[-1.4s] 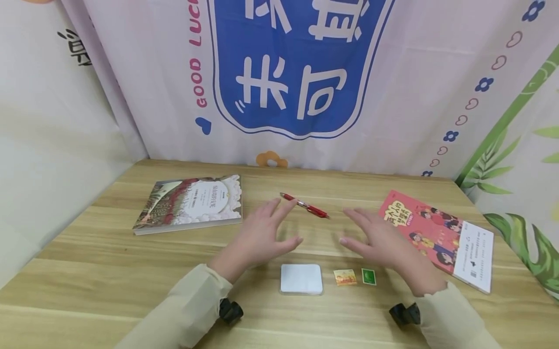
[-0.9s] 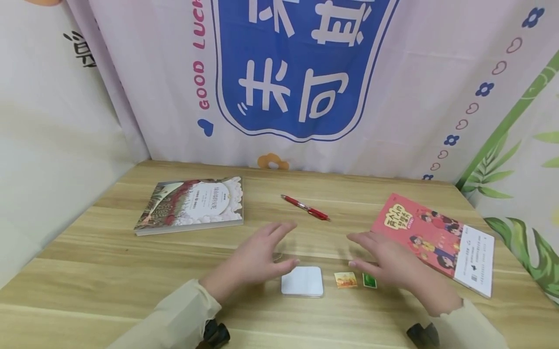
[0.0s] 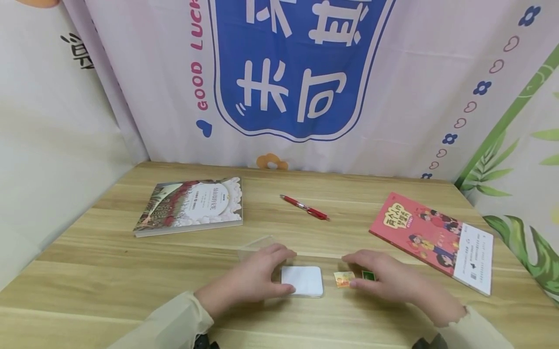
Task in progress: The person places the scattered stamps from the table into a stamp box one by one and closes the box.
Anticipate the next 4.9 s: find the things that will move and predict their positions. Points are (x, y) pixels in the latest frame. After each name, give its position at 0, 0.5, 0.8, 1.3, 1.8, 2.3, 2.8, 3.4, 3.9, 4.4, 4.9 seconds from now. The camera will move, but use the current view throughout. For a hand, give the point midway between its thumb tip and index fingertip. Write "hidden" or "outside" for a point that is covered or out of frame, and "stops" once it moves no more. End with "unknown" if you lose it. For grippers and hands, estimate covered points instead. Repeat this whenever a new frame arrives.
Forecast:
orange-yellow stamp: (344, 279) (344, 279) (344, 279) (345, 280) (345, 280) (345, 279) (345, 279) (345, 279) (346, 273) (345, 268) (343, 266)
right hand: (336, 270) (336, 274) (337, 274) (339, 273) (340, 273) (339, 272) (341, 273) (341, 273) (343, 265) (343, 259) (340, 256)

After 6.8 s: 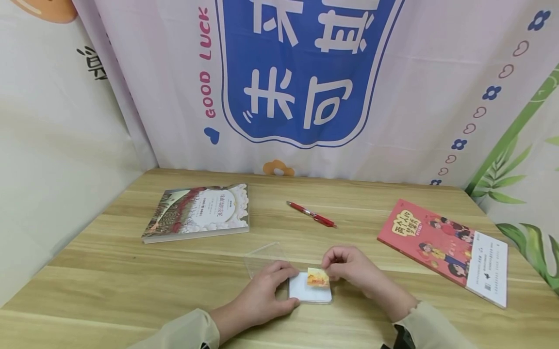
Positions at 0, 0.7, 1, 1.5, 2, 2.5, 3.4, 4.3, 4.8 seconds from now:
orange-yellow stamp: (318, 278) (306, 282) (302, 285) stops
right hand: (317, 270) (305, 276) (301, 278) (300, 279) (301, 280) (303, 275) (330, 269) (356, 279) (369, 282)

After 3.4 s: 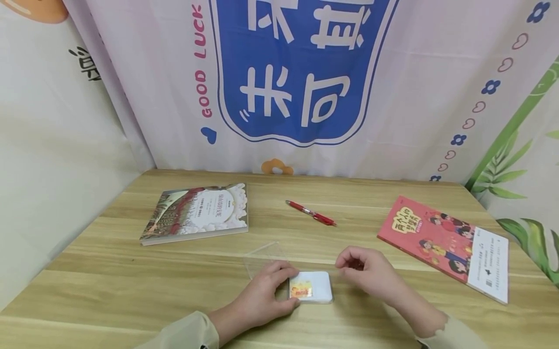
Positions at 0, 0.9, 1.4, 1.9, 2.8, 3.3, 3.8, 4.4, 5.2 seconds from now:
right hand: (330, 268) (356, 278) (369, 281) (370, 283) (370, 284) (370, 283) (373, 281) (373, 276) (364, 270)

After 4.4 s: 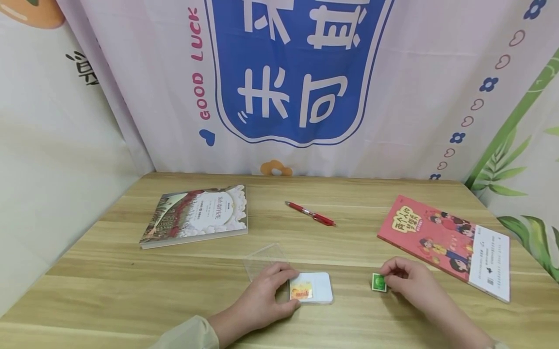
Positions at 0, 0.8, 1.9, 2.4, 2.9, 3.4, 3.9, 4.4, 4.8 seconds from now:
green stamp: (379, 282) (371, 279) (340, 280) (330, 284) (326, 285) stops
right hand: (374, 276) (364, 271) (333, 272) (323, 277) (320, 278) (318, 279) (318, 278) (319, 257) (303, 238)

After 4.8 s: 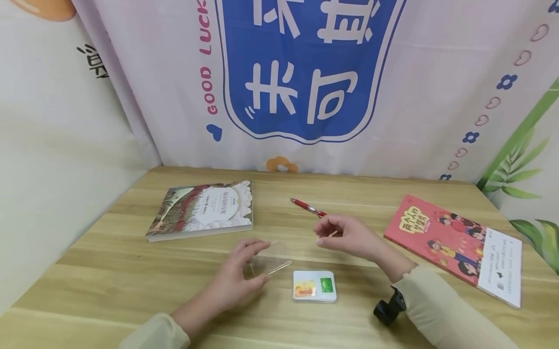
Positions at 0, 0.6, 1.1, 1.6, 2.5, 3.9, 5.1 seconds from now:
clear plastic box lid: (270, 259) (270, 259) (269, 259) (270, 258) (273, 259) (295, 269) (315, 284)
left hand: (262, 261) (250, 257) (256, 260) (258, 260) (260, 259) (277, 267) (299, 281)
right hand: (307, 236) (279, 237) (272, 248) (271, 256) (275, 255) (297, 261) (319, 276)

